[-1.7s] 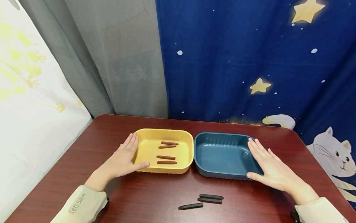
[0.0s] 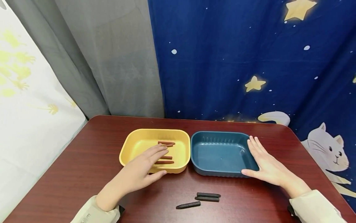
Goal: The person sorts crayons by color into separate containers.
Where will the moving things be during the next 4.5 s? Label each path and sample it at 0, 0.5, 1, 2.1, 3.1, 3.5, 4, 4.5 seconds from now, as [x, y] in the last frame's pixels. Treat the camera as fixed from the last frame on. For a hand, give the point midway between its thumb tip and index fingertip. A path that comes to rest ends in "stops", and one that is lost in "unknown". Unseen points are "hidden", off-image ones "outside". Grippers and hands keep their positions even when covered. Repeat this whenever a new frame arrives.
black crayon: [189, 205] [189, 205] [189, 205] [190, 206] [198, 188] [206, 180] [214, 169] [215, 159]
left hand: [164, 163] [181, 178] [188, 199] [185, 209] [192, 191] [201, 182] [210, 171] [211, 162]

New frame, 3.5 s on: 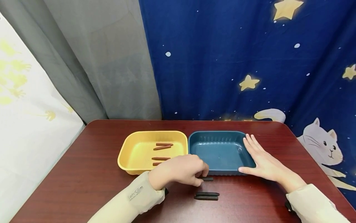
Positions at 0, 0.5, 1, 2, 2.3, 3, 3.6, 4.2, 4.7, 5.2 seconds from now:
black crayon: [204, 179] [211, 168] [211, 159] [210, 162] stops
black crayon: [207, 194] [207, 194] [207, 194] [207, 194] [207, 194] [207, 194] [210, 194] [210, 196] [211, 196] [216, 193]
left hand: [199, 181] [207, 170] [208, 161] [206, 156] [205, 165] [203, 192] [201, 197] [203, 200] [204, 200] [209, 195]

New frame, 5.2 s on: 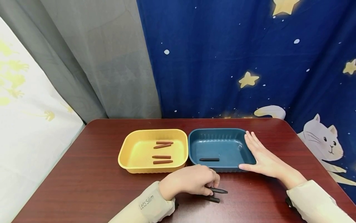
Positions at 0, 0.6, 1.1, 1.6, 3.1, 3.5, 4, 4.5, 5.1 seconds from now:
black crayon: [216, 190] [217, 174] [218, 163] [216, 156] [218, 150] stops
left hand: [210, 193] [211, 177] [213, 165] [212, 159] [212, 159] [211, 171] [209, 189] [208, 200] [207, 203]

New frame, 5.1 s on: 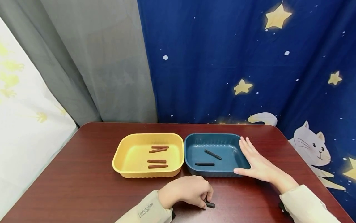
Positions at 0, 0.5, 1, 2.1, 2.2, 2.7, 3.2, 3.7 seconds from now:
black crayon: [206, 204] [204, 204] [208, 204] [207, 163] [208, 161] [209, 158] [207, 159] [205, 157]
left hand: [203, 207] [199, 207] [202, 205] [202, 166] [203, 164] [204, 160] stops

